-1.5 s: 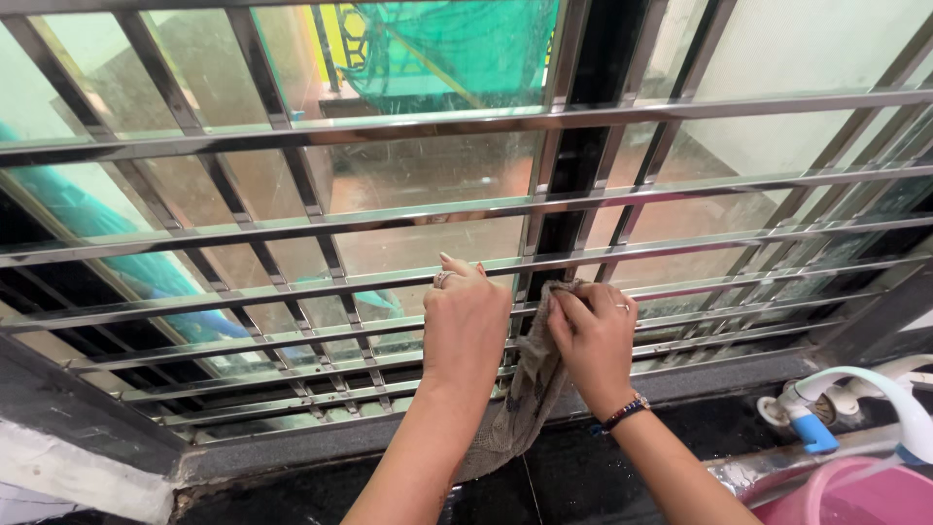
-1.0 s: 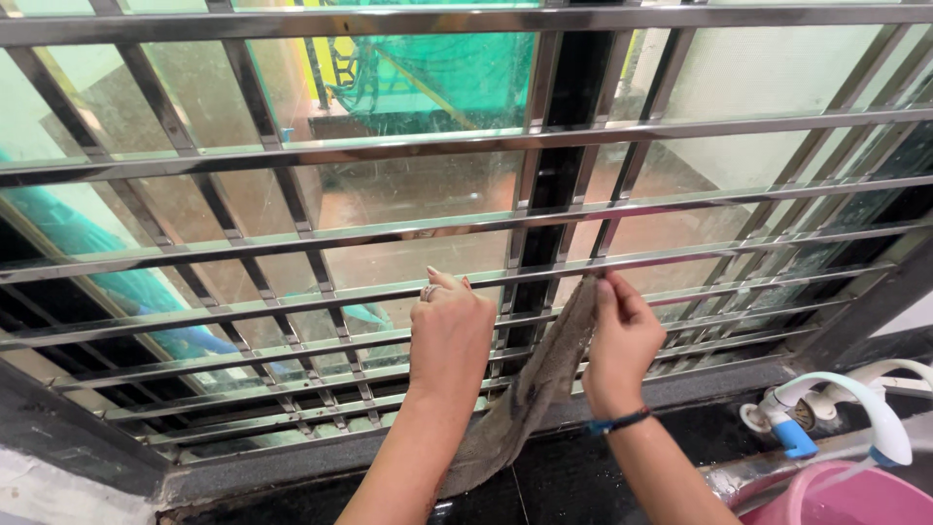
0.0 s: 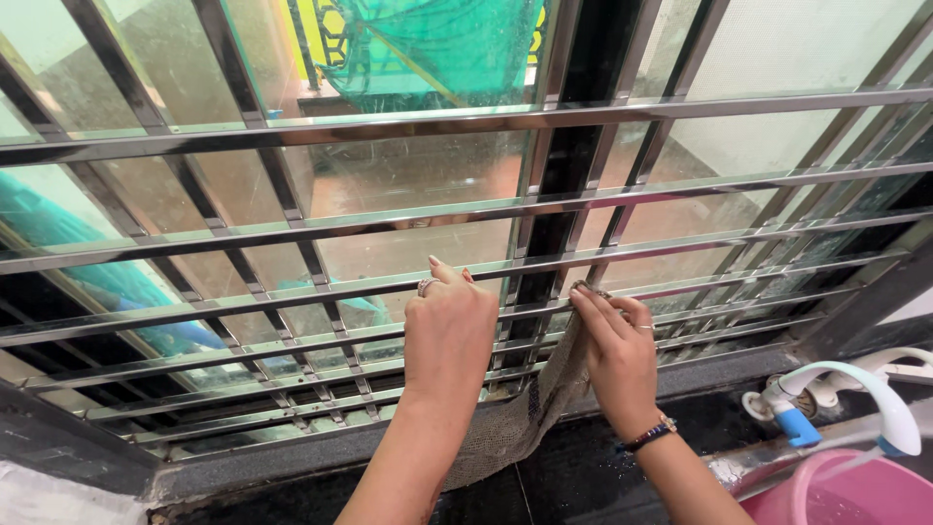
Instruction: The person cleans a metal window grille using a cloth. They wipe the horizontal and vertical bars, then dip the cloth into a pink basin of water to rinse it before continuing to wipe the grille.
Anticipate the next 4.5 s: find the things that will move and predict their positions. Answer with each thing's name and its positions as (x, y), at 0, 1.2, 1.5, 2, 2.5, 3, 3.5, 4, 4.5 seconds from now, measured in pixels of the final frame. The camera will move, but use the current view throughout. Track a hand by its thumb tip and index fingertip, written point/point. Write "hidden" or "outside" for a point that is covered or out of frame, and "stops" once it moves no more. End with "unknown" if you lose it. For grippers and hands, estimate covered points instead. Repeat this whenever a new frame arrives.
grey-brown mesh cloth: (535, 401) (531, 391) (536, 395) (548, 399) (569, 425) (637, 394) (646, 380) (647, 394) (659, 385)
left hand: (460, 279)/(438, 265) (454, 281)/(432, 275) (455, 279)/(432, 268) (460, 278)/(436, 265) (445, 302)/(433, 282) (609, 326)/(624, 276) (648, 274)/(653, 286) (675, 270)/(644, 266) (678, 266)/(650, 258)
right hand: (590, 324)/(577, 290) (586, 264)/(607, 270) (583, 289)/(604, 283) (619, 307)/(621, 278) (612, 339)/(628, 285) (696, 312)/(713, 279) (741, 285)/(742, 280) (742, 254)/(746, 247) (726, 281)/(744, 265)

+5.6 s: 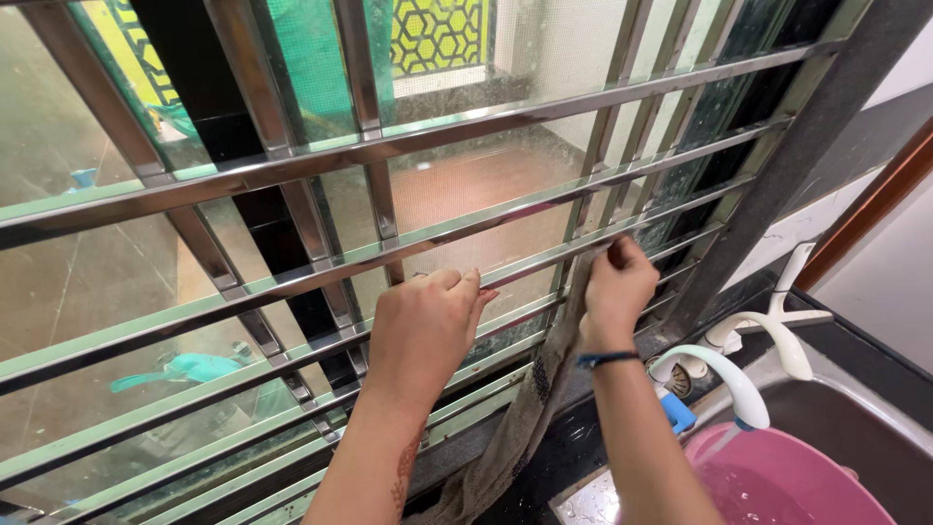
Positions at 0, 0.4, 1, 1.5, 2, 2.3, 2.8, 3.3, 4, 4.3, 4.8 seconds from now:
grey-brown mesh cloth: (536, 397) (543, 398) (578, 396) (564, 383) (559, 396) (560, 390) (573, 384) (544, 416) (577, 392) (605, 361) (612, 378)
right hand: (598, 248)/(601, 234) (599, 275)/(604, 257) (679, 261)/(674, 254) (628, 231)/(643, 235) (632, 296)/(627, 273) (638, 261)/(630, 242) (639, 248)/(640, 224) (550, 338)/(539, 312) (637, 296)/(627, 261) (695, 260)/(694, 229) (682, 274)/(678, 235)

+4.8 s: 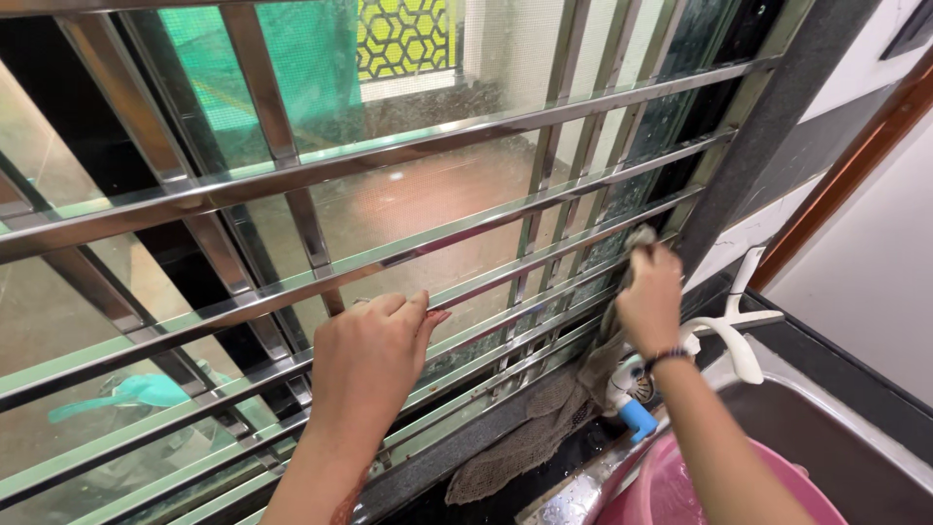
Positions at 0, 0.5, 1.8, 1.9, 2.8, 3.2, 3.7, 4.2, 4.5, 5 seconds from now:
grey-brown mesh cloth: (576, 391) (585, 381) (579, 412) (573, 433) (559, 450) (562, 452) (773, 449) outside outside (786, 497)
blue tap handle: (637, 420) (637, 420) (637, 420) (637, 420) (651, 403) (667, 414) stops
left hand: (445, 317)/(424, 301) (444, 311)/(423, 297) (557, 436)/(532, 376) (576, 480)/(552, 401) (552, 484)/(537, 464) (602, 455)/(582, 440) (689, 472)/(671, 445) (630, 519)/(623, 510) (595, 514)/(590, 507) outside/(675, 447)
right hand: (639, 284)/(635, 245) (657, 256)/(656, 221) (598, 402)/(589, 397) (612, 423)/(593, 418) (652, 400)/(657, 386) (575, 496)/(585, 438) (870, 403)/(873, 368) outside/(665, 497) outside (867, 456)/(838, 457)

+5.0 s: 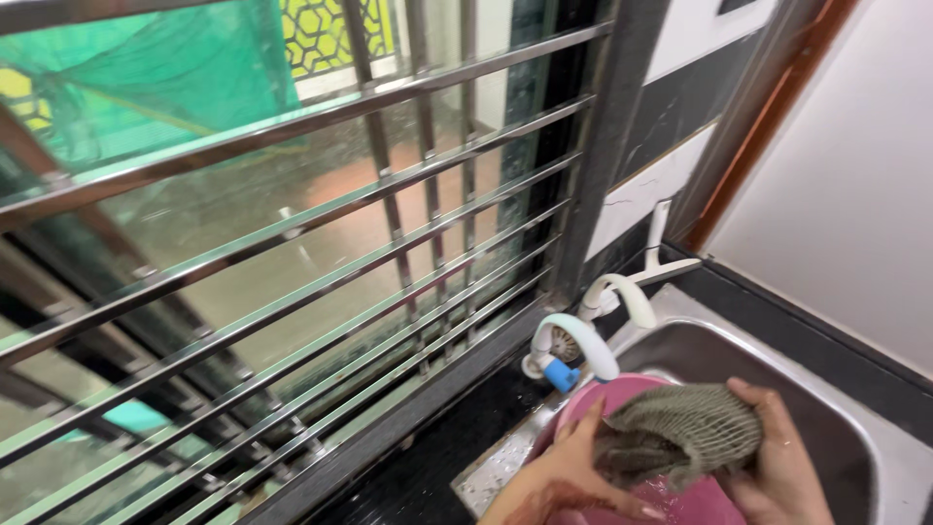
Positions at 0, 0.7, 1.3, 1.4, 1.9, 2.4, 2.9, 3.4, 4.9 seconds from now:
grey-brown mesh cloth: (678, 435) (674, 459) (668, 453) (679, 450) (700, 437) (681, 408) (604, 396) (445, 482) outside
left hand: (634, 510)/(586, 403) (660, 459)/(639, 401) (637, 402)/(640, 392) (681, 415)/(659, 402) (725, 448)/(704, 430) (691, 395)/(674, 395) (594, 353)/(598, 388) (420, 402)/(442, 425) outside
right hand: (743, 386)/(722, 391) (719, 447)/(682, 429) (699, 423)/(679, 427) (706, 416)/(684, 412) (706, 416)/(684, 407) (690, 401)/(672, 378) (639, 405)/(606, 400) (478, 434)/(453, 435) outside

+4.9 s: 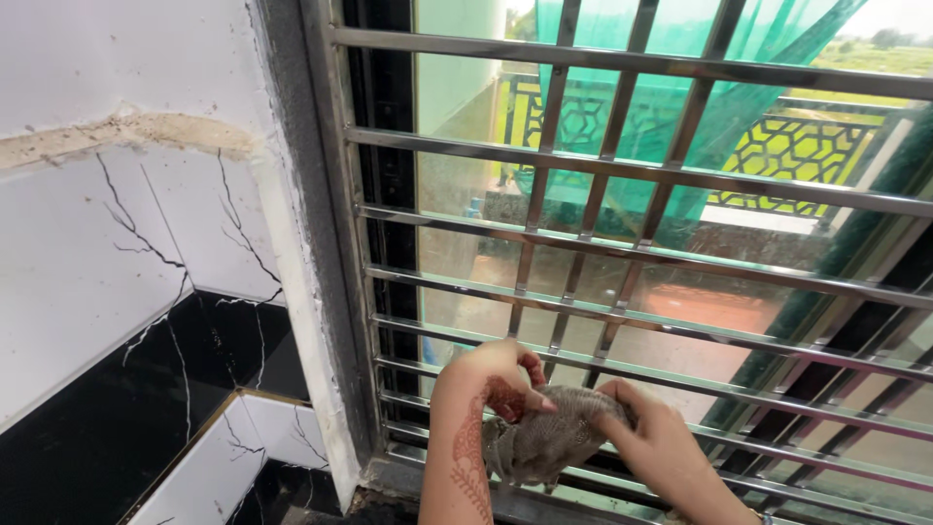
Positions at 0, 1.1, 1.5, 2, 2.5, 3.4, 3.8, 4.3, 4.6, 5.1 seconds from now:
grey-brown mesh cloth: (548, 433) (425, 344) (493, 371) (461, 381) (669, 440) (605, 401) (718, 402) (745, 422) (836, 453) (824, 453)
left hand: (555, 410)/(539, 393) (397, 235)/(430, 264) (404, 235)/(433, 266) (411, 237)/(432, 264) (441, 238)/(443, 267) (482, 251)/(475, 251) (537, 264)/(536, 273) (717, 357)/(709, 353) (694, 355)/(682, 359) (751, 395)/(735, 368)
right hand: (595, 407)/(599, 397) (398, 346)/(397, 318) (480, 374)/(465, 349) (417, 396)/(411, 375) (682, 437)/(674, 401) (604, 390)/(598, 358) (694, 422)/(694, 380) (749, 423)/(737, 395) (876, 442)/(863, 411) (824, 438)/(818, 407)

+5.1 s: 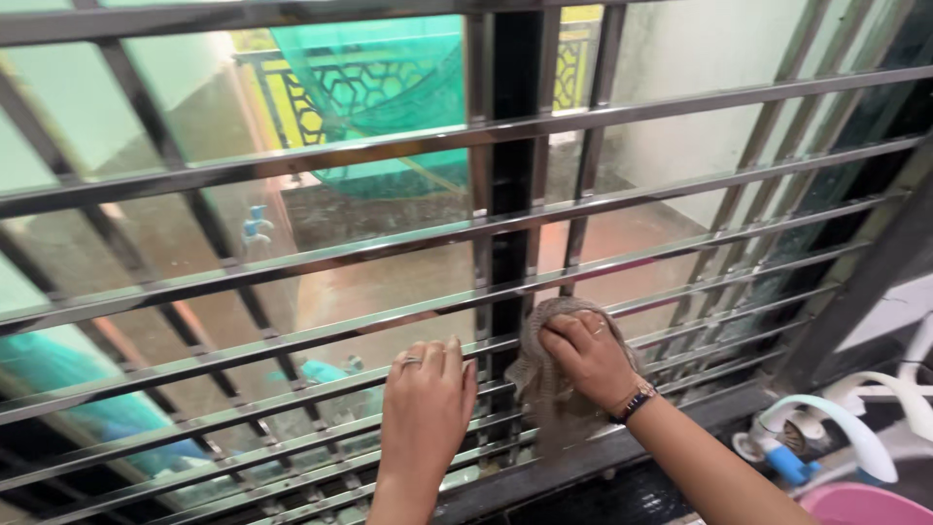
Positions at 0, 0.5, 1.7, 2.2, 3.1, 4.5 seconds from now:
grey-brown mesh cloth: (561, 372) (689, 302) (774, 311) (773, 312) (835, 304) (707, 284)
left hand: (472, 364)/(454, 342) (453, 369)/(440, 339) (639, 341)/(646, 288) (667, 350)/(664, 278) (662, 374)/(660, 281) (610, 330)/(615, 286)
right hand: (560, 356)/(545, 334) (658, 310)/(663, 280) (816, 235)/(846, 251) (806, 246)/(795, 251) (877, 198)/(914, 215) (676, 240)/(686, 249)

